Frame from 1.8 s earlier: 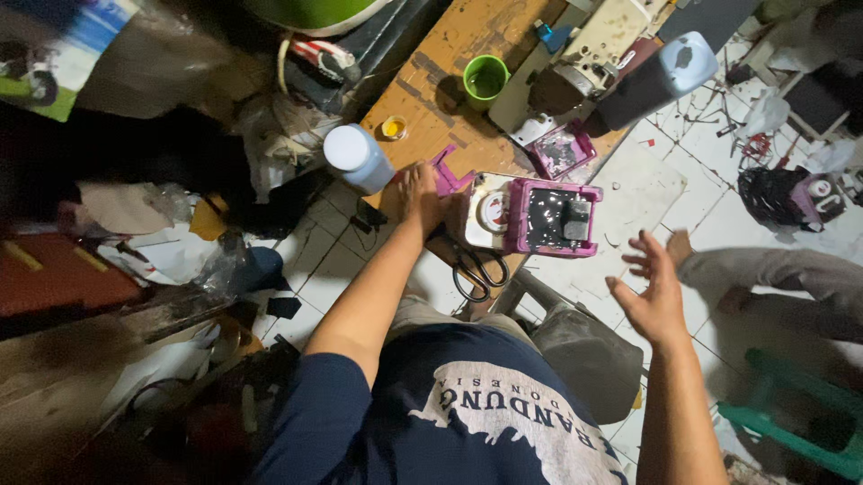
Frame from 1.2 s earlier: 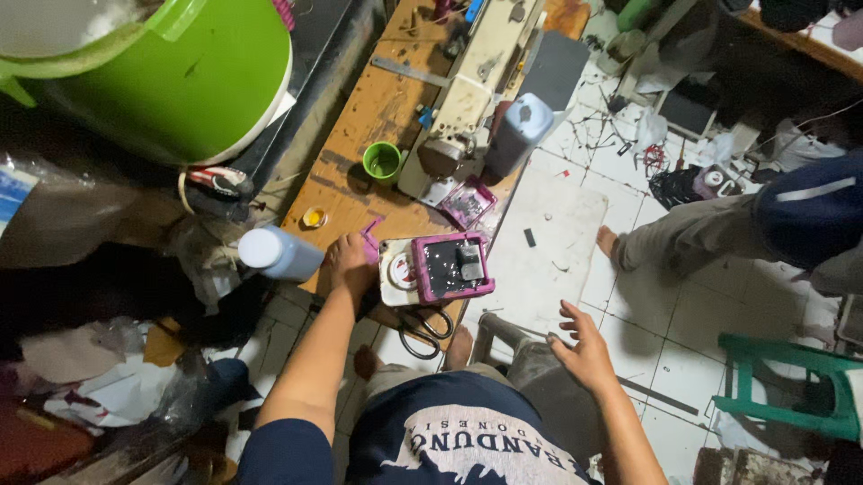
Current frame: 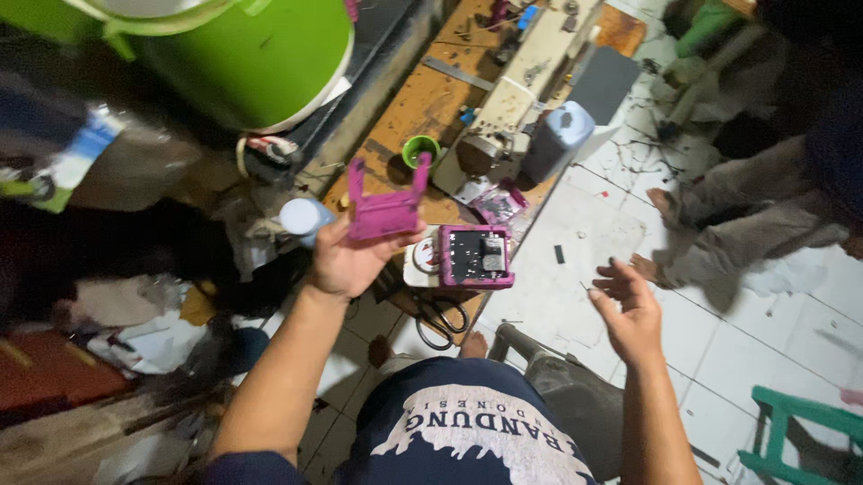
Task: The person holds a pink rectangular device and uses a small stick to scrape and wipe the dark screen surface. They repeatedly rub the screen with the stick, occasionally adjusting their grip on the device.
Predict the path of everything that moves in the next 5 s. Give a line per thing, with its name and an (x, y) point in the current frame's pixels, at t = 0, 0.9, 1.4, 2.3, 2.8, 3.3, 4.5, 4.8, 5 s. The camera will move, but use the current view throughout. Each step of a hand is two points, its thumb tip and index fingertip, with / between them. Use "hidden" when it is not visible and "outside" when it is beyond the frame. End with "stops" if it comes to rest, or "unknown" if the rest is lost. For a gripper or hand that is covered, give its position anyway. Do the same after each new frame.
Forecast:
pink plastic cover with two prongs: (386, 212) (473, 273) (472, 264) (473, 256) stops
left hand: (349, 214)/(383, 204) (472, 311)/(451, 271) (469, 296)/(455, 262) (467, 287)/(453, 254) (462, 288)/(448, 253) (457, 290)/(440, 252) (460, 285)/(447, 242) (456, 287)/(447, 230) (456, 288)/(447, 230)
right hand: (593, 296)/(615, 261) (504, 317)/(507, 227) (496, 299)/(499, 231) (495, 287)/(494, 226) (500, 291)/(503, 212) (507, 287)/(508, 228) stops

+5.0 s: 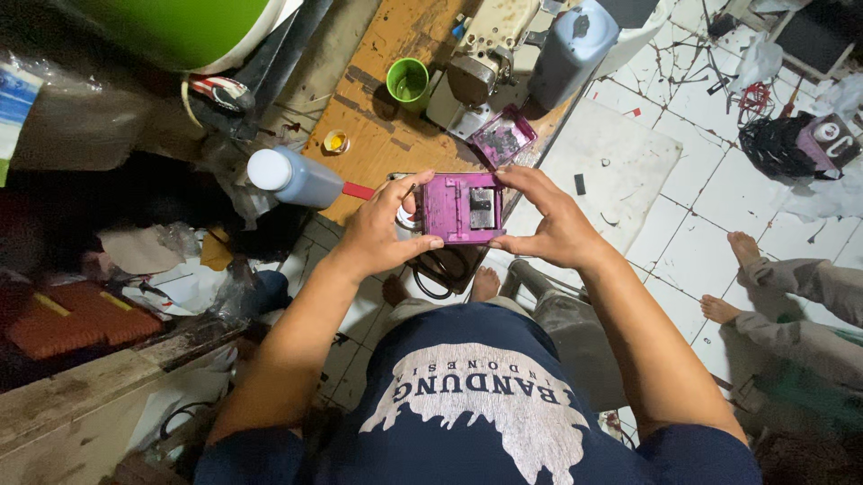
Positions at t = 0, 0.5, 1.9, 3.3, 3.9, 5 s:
thin paint-stained stick: hidden hidden hidden (592, 193) (516, 209) (524, 218)
left hand: (437, 245)/(423, 180) (439, 247)/(416, 206) (441, 247)/(400, 214) (400, 261)/(380, 205) (350, 314)/(335, 304) (363, 318)/(349, 316)
right hand: (493, 243)/(497, 174) (499, 248)/(506, 165) (510, 238)/(523, 169) (555, 210)/(573, 199) (539, 216)/(530, 215) (543, 219)/(538, 222)

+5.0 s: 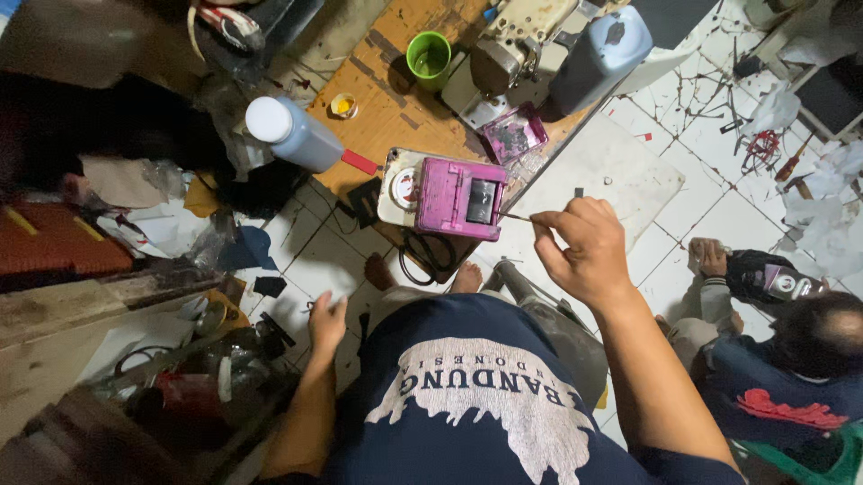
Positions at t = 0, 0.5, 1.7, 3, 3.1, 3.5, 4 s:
thin paint-stained stick: (519, 218) (519, 215) (522, 218) (518, 201) (515, 201) hidden hidden
left hand: (341, 292)/(327, 287) (333, 287)/(316, 277) (453, 246)/(434, 166) (445, 243)/(460, 166) (445, 242)/(460, 162) (434, 241)/(444, 163) (437, 241)/(448, 162)
right hand: (538, 223)/(533, 225) (538, 220)/(532, 220) (535, 225)/(532, 222) (530, 221)/(525, 215) (520, 219)/(518, 214) (481, 244)/(519, 165) (480, 241)/(501, 165)

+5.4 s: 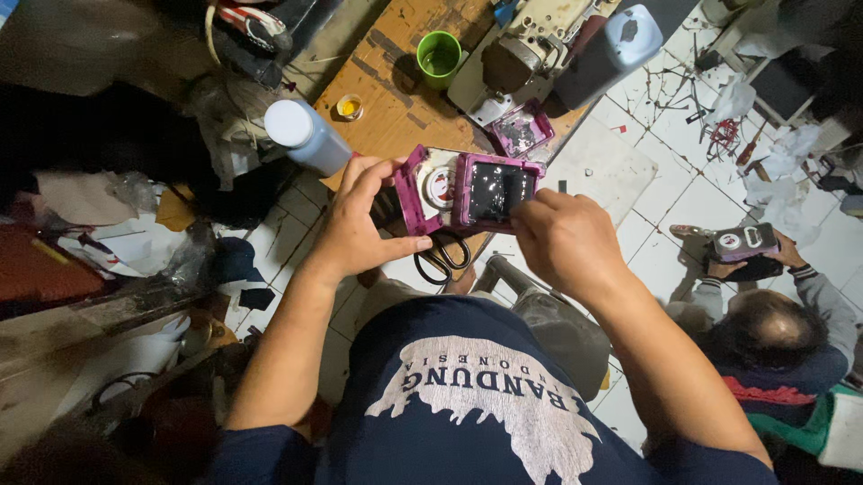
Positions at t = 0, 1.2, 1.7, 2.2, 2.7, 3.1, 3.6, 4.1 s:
pink plastic cover with two prongs: (411, 193) (366, 203) (366, 200) (361, 201) (347, 203) (386, 208) (427, 208) (428, 210)
thin paint-stained stick: hidden (515, 207) (515, 211) (515, 215) (511, 228) (555, 211) (558, 216) (562, 216)
left hand: (430, 246)/(404, 157) (357, 209)/(379, 208) (358, 209)/(375, 207) (362, 212)/(372, 202) (357, 223)/(354, 198) (399, 254)/(382, 184) (429, 258)/(405, 188) (430, 261)/(405, 190)
right hand: (518, 222)/(526, 224) (526, 215)/(529, 214) (533, 218)/(530, 221) (517, 222)/(523, 222) (524, 238)/(523, 234) (577, 224)/(577, 223) stops

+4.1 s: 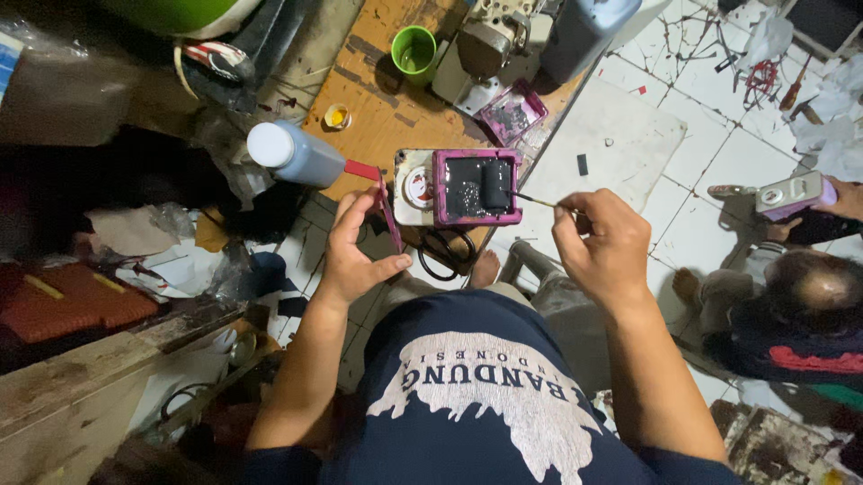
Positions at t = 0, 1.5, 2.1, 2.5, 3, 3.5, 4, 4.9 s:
pink plastic cover with two prongs: (390, 214) (368, 212) (371, 210) (377, 210) (373, 204) stops
thin paint-stained stick: (539, 201) (527, 202) (532, 200) (529, 203) (537, 191) (528, 197) (507, 197) (491, 199)
left hand: (412, 261)/(380, 193) (338, 213)/(382, 217) (340, 210)/(385, 216) (346, 197)/(377, 209) (425, 246)/(365, 171) (467, 233)/(451, 147) (472, 226)/(436, 142) (478, 227)/(430, 144)
right hand: (557, 208)/(560, 207) (552, 209)/(553, 209) (553, 208)/(556, 208) (553, 212)/(555, 211) (558, 199)/(563, 201) (546, 206)/(548, 199) (535, 208)/(531, 207) (517, 202)/(508, 207)

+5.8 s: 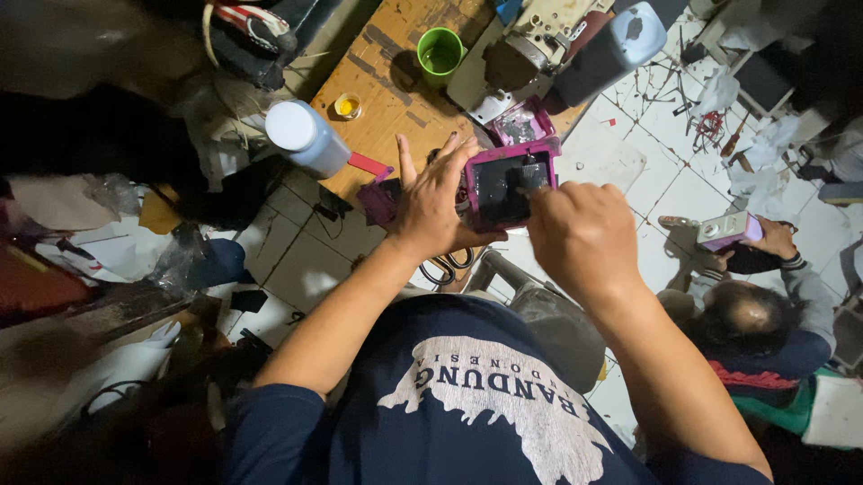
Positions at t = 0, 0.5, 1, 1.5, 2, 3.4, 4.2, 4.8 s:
thin paint-stained stick: hidden hidden hidden (524, 211) (523, 225) (540, 202) (560, 182) (546, 192)
left hand: (512, 237)/(477, 150) (512, 232)/(479, 152) (511, 230)/(476, 149) (508, 230)/(470, 152) (508, 235)/(480, 156) (484, 240)/(484, 144) (478, 237)/(486, 143) (477, 239)/(481, 130)
right hand: (543, 208)/(541, 211) (564, 185)/(554, 185) (538, 183)/(533, 186) (539, 220)/(534, 217) (534, 228)/(530, 228) (550, 209)/(553, 204) (581, 189)/(583, 181) (559, 199)/(562, 191)

